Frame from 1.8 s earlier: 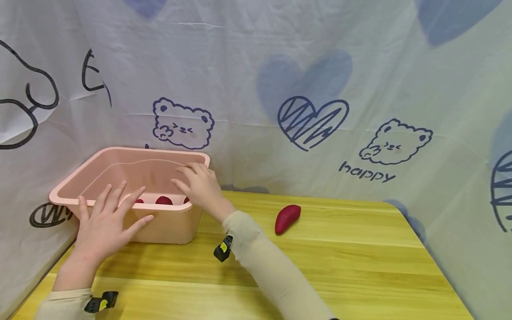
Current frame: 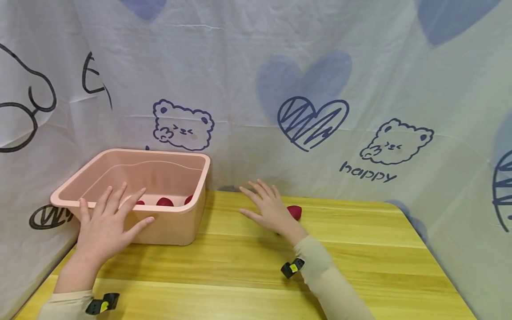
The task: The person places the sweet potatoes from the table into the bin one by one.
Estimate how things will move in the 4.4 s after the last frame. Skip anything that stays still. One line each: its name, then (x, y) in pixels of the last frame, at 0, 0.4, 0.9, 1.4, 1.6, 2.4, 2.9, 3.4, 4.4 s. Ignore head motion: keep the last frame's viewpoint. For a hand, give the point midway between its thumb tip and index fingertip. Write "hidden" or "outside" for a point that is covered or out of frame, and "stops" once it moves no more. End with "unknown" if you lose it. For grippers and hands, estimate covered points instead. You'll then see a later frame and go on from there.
purple-red sweet potato: (291, 215) (291, 215) (291, 215) (285, 222) (285, 222) (284, 222) (283, 221) (281, 215) (257, 198)
right hand: (240, 197) (255, 203) (267, 209) (271, 216) (272, 218) (279, 218) (278, 216) (275, 211) (252, 196)

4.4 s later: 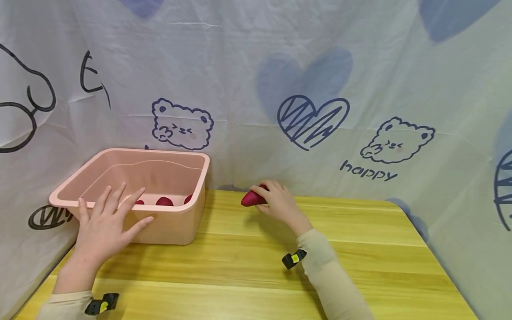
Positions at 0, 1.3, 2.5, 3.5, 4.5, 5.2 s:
purple-red sweet potato: (256, 197) (217, 176) (180, 167) (174, 175) (175, 195) (164, 201)
right hand: (252, 196) (215, 175) (181, 165) (174, 172) stops

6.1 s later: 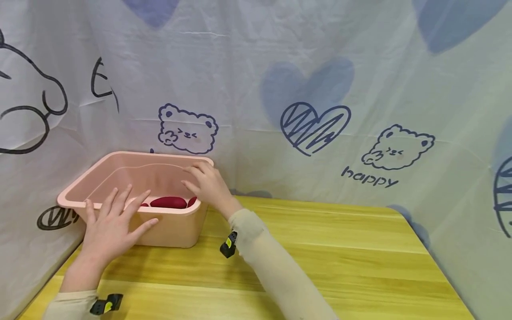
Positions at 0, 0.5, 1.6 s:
right hand: (185, 175) (193, 181) (241, 190)

